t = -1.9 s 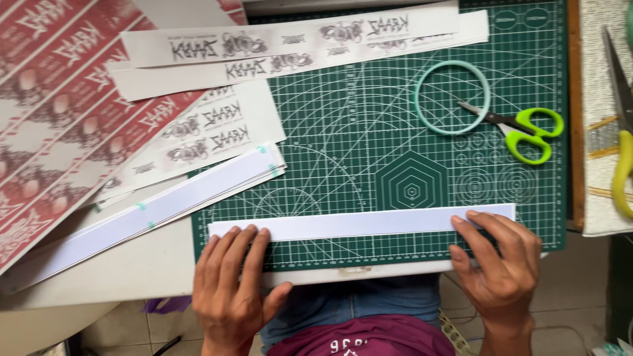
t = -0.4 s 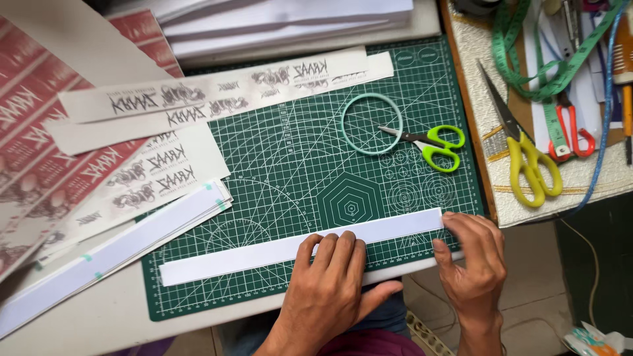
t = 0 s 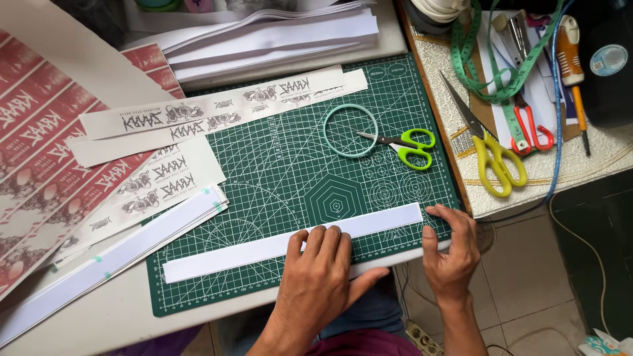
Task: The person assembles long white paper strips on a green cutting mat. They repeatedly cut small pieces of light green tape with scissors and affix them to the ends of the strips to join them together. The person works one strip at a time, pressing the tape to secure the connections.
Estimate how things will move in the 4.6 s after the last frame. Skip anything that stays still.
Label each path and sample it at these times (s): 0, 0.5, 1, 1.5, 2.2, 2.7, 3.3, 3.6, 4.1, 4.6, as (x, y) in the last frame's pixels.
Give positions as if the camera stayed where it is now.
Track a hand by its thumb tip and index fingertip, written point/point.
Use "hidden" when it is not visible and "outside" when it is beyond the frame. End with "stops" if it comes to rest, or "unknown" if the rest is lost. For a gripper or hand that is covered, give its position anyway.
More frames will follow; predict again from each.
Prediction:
light green tape roll: (350, 131) (350, 131) (350, 131) (326, 227) (324, 318) (335, 317) outside outside outside outside
left hand: (385, 271)/(339, 248) (267, 294)/(248, 248) (236, 253)/(215, 231) (341, 315)/(258, 239) (357, 333)/(282, 300) outside/(260, 304) (315, 352)/(310, 338) outside/(314, 354) outside outside
right hand: (424, 224)/(438, 208) (422, 216)/(429, 202) (371, 162)/(368, 146) (356, 252)/(355, 245) (368, 325)/(352, 302) (360, 334)/(361, 314) outside/(346, 341) (349, 350)/(346, 335) (352, 346)/(349, 332) (351, 331)/(350, 322)

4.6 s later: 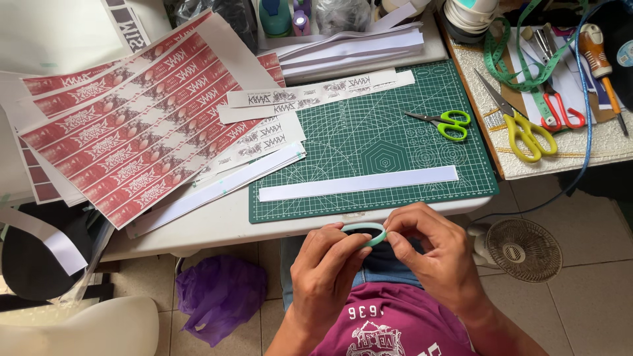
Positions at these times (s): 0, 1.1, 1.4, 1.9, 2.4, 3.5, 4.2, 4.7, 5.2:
light green tape roll: (362, 234) (351, 229) (347, 222) (343, 214) (335, 206) (377, 243) (382, 268) (389, 285) (359, 263)
left hand: (369, 244)/(365, 234) (371, 224)/(347, 212) (367, 224)/(352, 208) (364, 220)/(359, 210) (356, 221)/(360, 207) (400, 262)/(385, 212) (401, 277)/(389, 226) (406, 299)/(401, 243) (372, 280)/(372, 225)
right hand: (392, 238)/(391, 231) (387, 228)/(378, 229) (383, 223)/(374, 226) (382, 220)/(375, 222) (379, 221)/(370, 219) (387, 218)/(386, 209) (388, 231)/(388, 223) (425, 215)/(421, 214) (455, 132)/(447, 108)

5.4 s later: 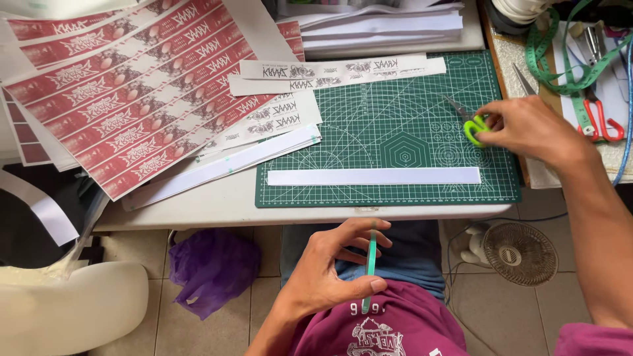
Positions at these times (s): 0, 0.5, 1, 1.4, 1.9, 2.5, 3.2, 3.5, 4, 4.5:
light green tape roll: (371, 267) (369, 263) (378, 273) (378, 274) (376, 263) (370, 241) (376, 249) (378, 261) (375, 269) (378, 275)
small scissors with lime green handles: (470, 121) (455, 246) (432, 246) (430, 245) (438, 238) (414, 230) (407, 223) (413, 213) (406, 214) (408, 217)
left hand: (384, 285)/(386, 223) (383, 277)/(382, 217) (394, 286)/(393, 225) (396, 287)/(394, 225) (396, 285)/(383, 200) (392, 263)/(370, 188) (399, 280)/(371, 194) (394, 295)/(368, 200) (391, 292)/(361, 194) (392, 300)/(357, 196)
right hand: (478, 138)/(476, 115) (473, 286)/(430, 243) (450, 288)/(412, 243) (444, 282)/(407, 243) (447, 271)/(416, 235) (390, 245)/(388, 217) (386, 232)/(395, 209) (389, 224)/(396, 204) (382, 227)/(389, 205) (385, 234)/(389, 203)

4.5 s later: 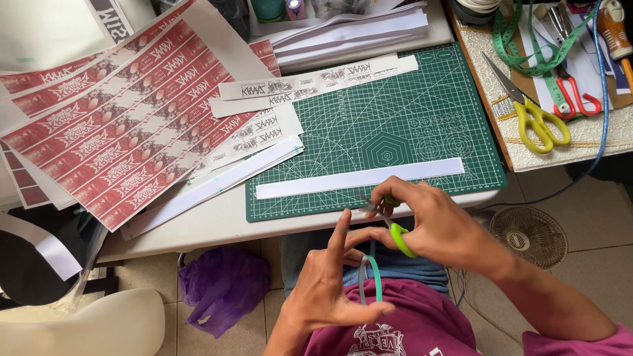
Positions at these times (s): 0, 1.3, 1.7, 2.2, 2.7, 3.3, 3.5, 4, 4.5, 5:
light green tape roll: (370, 283) (365, 284) (364, 275) (363, 261) (367, 261) (366, 266) (367, 266) (351, 271) (359, 277) (360, 279)
small scissors with lime green handles: (390, 222) (415, 252) (413, 249) (397, 221) (390, 215) (390, 211) (387, 210) (418, 242) (411, 250) (409, 249)
left hand: (389, 307)/(340, 206) (382, 312)/(336, 203) (382, 305)/(329, 200) (388, 289)/(320, 207) (391, 297)/(325, 206) (389, 295)/(328, 206) (389, 297)/(327, 206) (370, 306)/(298, 202) (378, 312)/(314, 208) (377, 316)/(317, 211)
right hand: (374, 240)/(375, 208) (423, 290)/(389, 251) (426, 289)/(394, 251) (376, 241)/(365, 188) (369, 234)/(366, 187) (369, 227)/(364, 177) (367, 226)/(363, 177) (418, 281)/(391, 245) (419, 292)/(385, 251) (416, 284)/(384, 249)

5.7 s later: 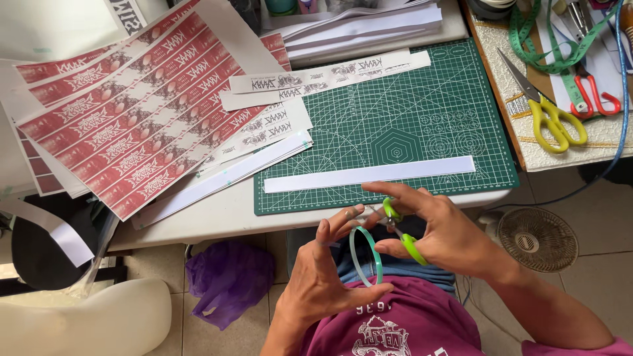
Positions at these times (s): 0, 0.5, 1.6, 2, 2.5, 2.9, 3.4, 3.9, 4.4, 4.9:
light green tape roll: (366, 257) (367, 253) (369, 257) (369, 258) (372, 260) (376, 270) (364, 273) stops
small scissors with lime green handles: (398, 225) (394, 218) (393, 215) (390, 216) (389, 217) (396, 215) (426, 251) (421, 251) stops
left hand: (392, 288)/(319, 220) (392, 288)/(307, 212) (392, 278)/(373, 215) (391, 280)/(374, 215) (392, 283)/(376, 220) (390, 301)/(380, 224) (381, 298)/(370, 224) (384, 304)/(376, 228) stops
right hand: (379, 253)/(365, 187) (375, 239)/(368, 174) (382, 232)/(374, 170) (380, 234)/(370, 173) (381, 233)/(368, 172) (377, 238)/(362, 178) (434, 293)/(395, 250) (430, 292)/(391, 249) (430, 289)/(391, 252) (431, 284)/(396, 247)

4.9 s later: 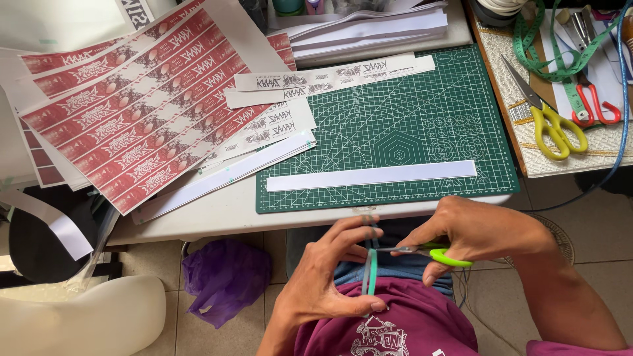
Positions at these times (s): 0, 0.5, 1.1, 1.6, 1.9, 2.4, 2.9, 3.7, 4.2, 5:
light green tape roll: (370, 277) (349, 246) (346, 219) (424, 102) (438, 77) stops
small scissors with lime green handles: (420, 252) (447, 122) (442, 104) stops
left hand: (383, 308)/(377, 231) (373, 275)/(301, 185) (377, 246)/(289, 182) (371, 222)/(298, 168) (376, 231)/(298, 178) (394, 242)/(336, 191) (393, 242)/(343, 196) (401, 249)/(387, 200) (409, 273)/(398, 215) (412, 278)/(398, 212)
right hand: (431, 291)/(395, 252) (447, 127)/(459, 120) (388, 235)/(372, 213) (434, 131)/(430, 123) (441, 101)/(441, 87) (364, 176)/(369, 164) (371, 173)/(375, 155) (389, 153)/(382, 135) (370, 167)/(358, 159) (364, 170)/(359, 166)

